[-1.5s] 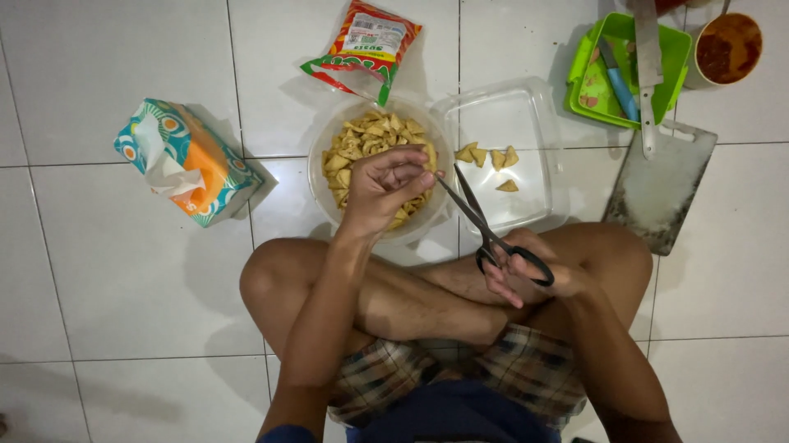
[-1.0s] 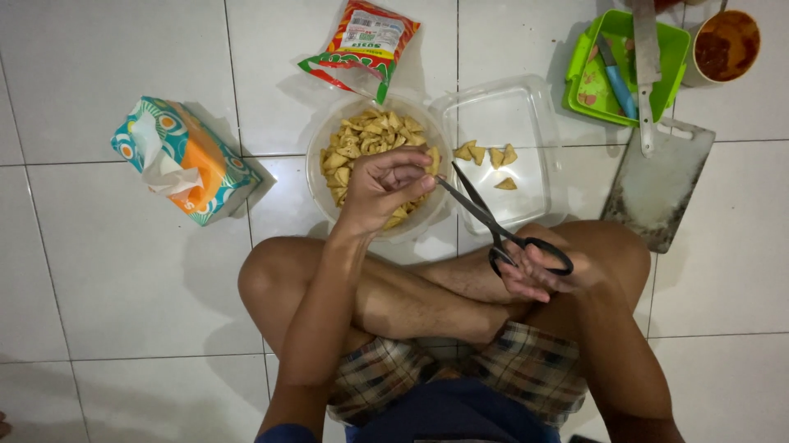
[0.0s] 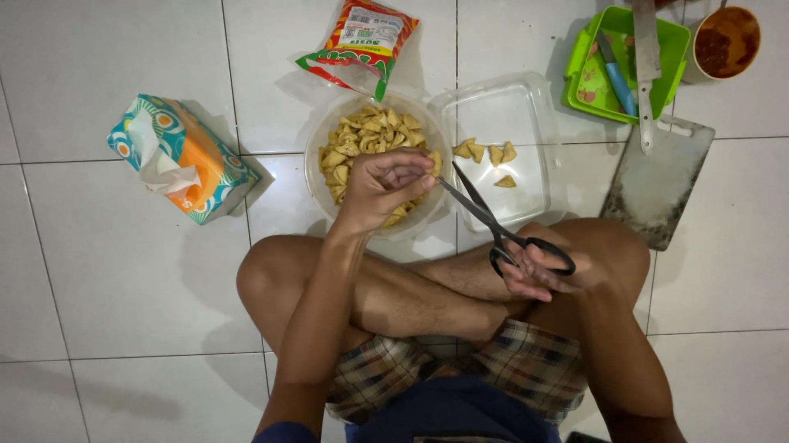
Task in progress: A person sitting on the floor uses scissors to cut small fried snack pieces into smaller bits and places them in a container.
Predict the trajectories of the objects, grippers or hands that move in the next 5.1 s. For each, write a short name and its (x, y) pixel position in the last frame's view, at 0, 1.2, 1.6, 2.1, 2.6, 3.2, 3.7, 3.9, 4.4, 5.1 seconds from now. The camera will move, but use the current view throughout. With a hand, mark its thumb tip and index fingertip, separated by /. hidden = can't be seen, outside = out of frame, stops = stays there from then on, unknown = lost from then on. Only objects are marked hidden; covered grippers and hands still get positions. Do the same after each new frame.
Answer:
left hand: (431, 183)/(428, 164) (428, 178)/(425, 160) (433, 179)/(427, 156) (438, 185)/(431, 157) (441, 188)/(433, 158) (426, 179)/(428, 153) (429, 179)/(441, 172) (424, 176)/(435, 164) (430, 176)/(440, 162) (436, 179)/(445, 162)
right hand: (532, 243)/(529, 274) (513, 252)/(516, 280) (498, 262)/(510, 285) (504, 258)/(506, 282) (504, 256)/(502, 280) (517, 255)/(509, 284) (524, 254)/(525, 275) (524, 253)/(524, 280) (526, 247)/(513, 284) (535, 246)/(519, 283)

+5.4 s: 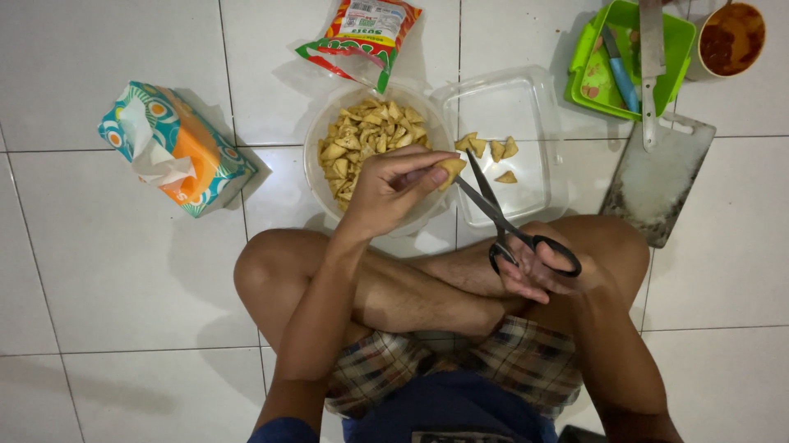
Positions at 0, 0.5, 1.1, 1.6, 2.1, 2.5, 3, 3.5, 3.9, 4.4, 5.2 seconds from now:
black-handled scissors: (502, 221) (510, 222) (546, 217) (525, 200) (452, 201) (450, 194) (494, 181) (466, 173) (447, 194) (435, 212) (441, 214)
triangular fried snack piece: (450, 170) (449, 166) (464, 153) (503, 186) hidden hidden hidden hidden hidden (486, 188) (486, 188)
triangular fried snack piece: hidden hidden hidden hidden hidden hidden (327, 173) (367, 153) (362, 149) (363, 149) (369, 152)
left hand: (445, 173)/(457, 158) (437, 169)/(448, 156) (461, 170)/(466, 154) (488, 205)/(497, 197) (334, 162)/(331, 158) (337, 154)/(335, 150) (341, 159)/(344, 149) (383, 161)/(371, 126) (373, 161)/(361, 141) (364, 163)/(358, 150) (373, 173)/(368, 152)
right hand: (545, 240)/(522, 274) (552, 249)/(521, 268) (585, 246)/(542, 236) (551, 231)/(510, 244) (467, 235)/(443, 247) (462, 228)/(441, 240) (506, 214)/(485, 220) (485, 206)/(467, 214) (467, 231)/(462, 236) (465, 242)/(459, 253) (472, 237)/(466, 256)

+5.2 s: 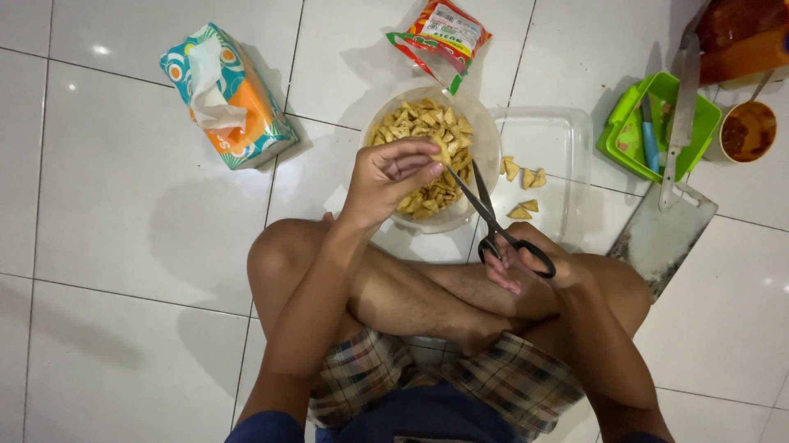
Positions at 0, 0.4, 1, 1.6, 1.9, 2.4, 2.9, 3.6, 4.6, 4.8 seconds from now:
black-handled scissors: (493, 224) (494, 225) (487, 227) (487, 226) (484, 227) (491, 226) (497, 225) (596, 249) (576, 231) (544, 208)
triangular fried snack piece: (440, 151) (441, 151) (451, 161) (453, 169) (451, 169) (454, 167) (454, 168) (517, 196) (538, 201) (538, 201)
left hand: (440, 171)/(438, 151) (441, 172)/(438, 153) (451, 180)/(446, 154) (453, 186)/(449, 156) (455, 186)/(449, 157) (454, 184)/(452, 154) (454, 187)/(454, 155) (503, 207)/(515, 182) (453, 191)/(463, 177) (393, 163)/(400, 159)
right hand: (527, 249)/(505, 270) (530, 249)/(509, 272) (509, 259)/(507, 273) (509, 256)/(503, 275) (497, 260)/(503, 278) (525, 253)/(506, 275) (538, 247)/(518, 277) (619, 286)/(575, 284) (588, 265)/(548, 265) (562, 247)/(518, 247)

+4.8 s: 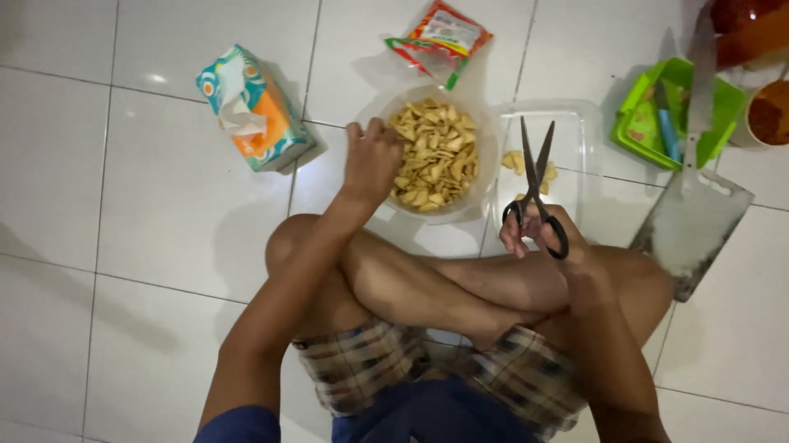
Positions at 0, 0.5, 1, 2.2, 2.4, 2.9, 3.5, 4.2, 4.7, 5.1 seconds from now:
black-handled scissors: (534, 191) (515, 179) (521, 181) (501, 186) (489, 192) (478, 203) (486, 214) (550, 226) (543, 229) (538, 228)
triangular fried snack piece: hidden hidden hidden (430, 141) (426, 139) (423, 137) (438, 147) (509, 153) stops
left hand: (393, 155)/(399, 151) (403, 155)/(405, 154) (411, 160)/(417, 159) (425, 137)/(426, 118) (418, 137)/(421, 129) (427, 143)/(422, 129) (440, 158)/(436, 137) (505, 165)/(507, 143) stops
right hand: (549, 227)/(512, 232) (529, 213)/(494, 223) (533, 215)/(498, 224) (509, 217)/(482, 228) (497, 224)/(473, 234) (492, 236)/(469, 249) (509, 241)/(491, 256) (583, 254)/(557, 273) (575, 257)/(562, 274) (569, 253)/(553, 274)

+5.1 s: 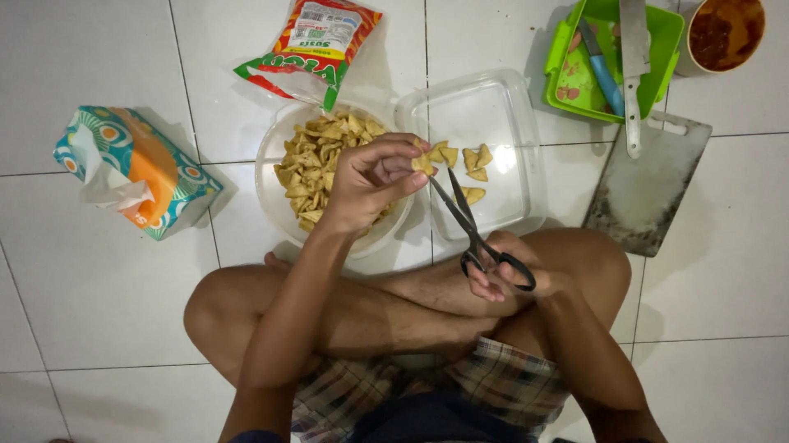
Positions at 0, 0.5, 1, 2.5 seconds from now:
triangular fried snack piece: (423, 164) (423, 158) (423, 169) (429, 183)
left hand: (423, 178)/(419, 151) (420, 173)/(418, 148) (425, 180)/(421, 156) (427, 196)/(425, 165)
right hand: (507, 261)/(499, 278) (511, 258)/(492, 267) (510, 257)/(492, 269) (480, 268)/(484, 286)

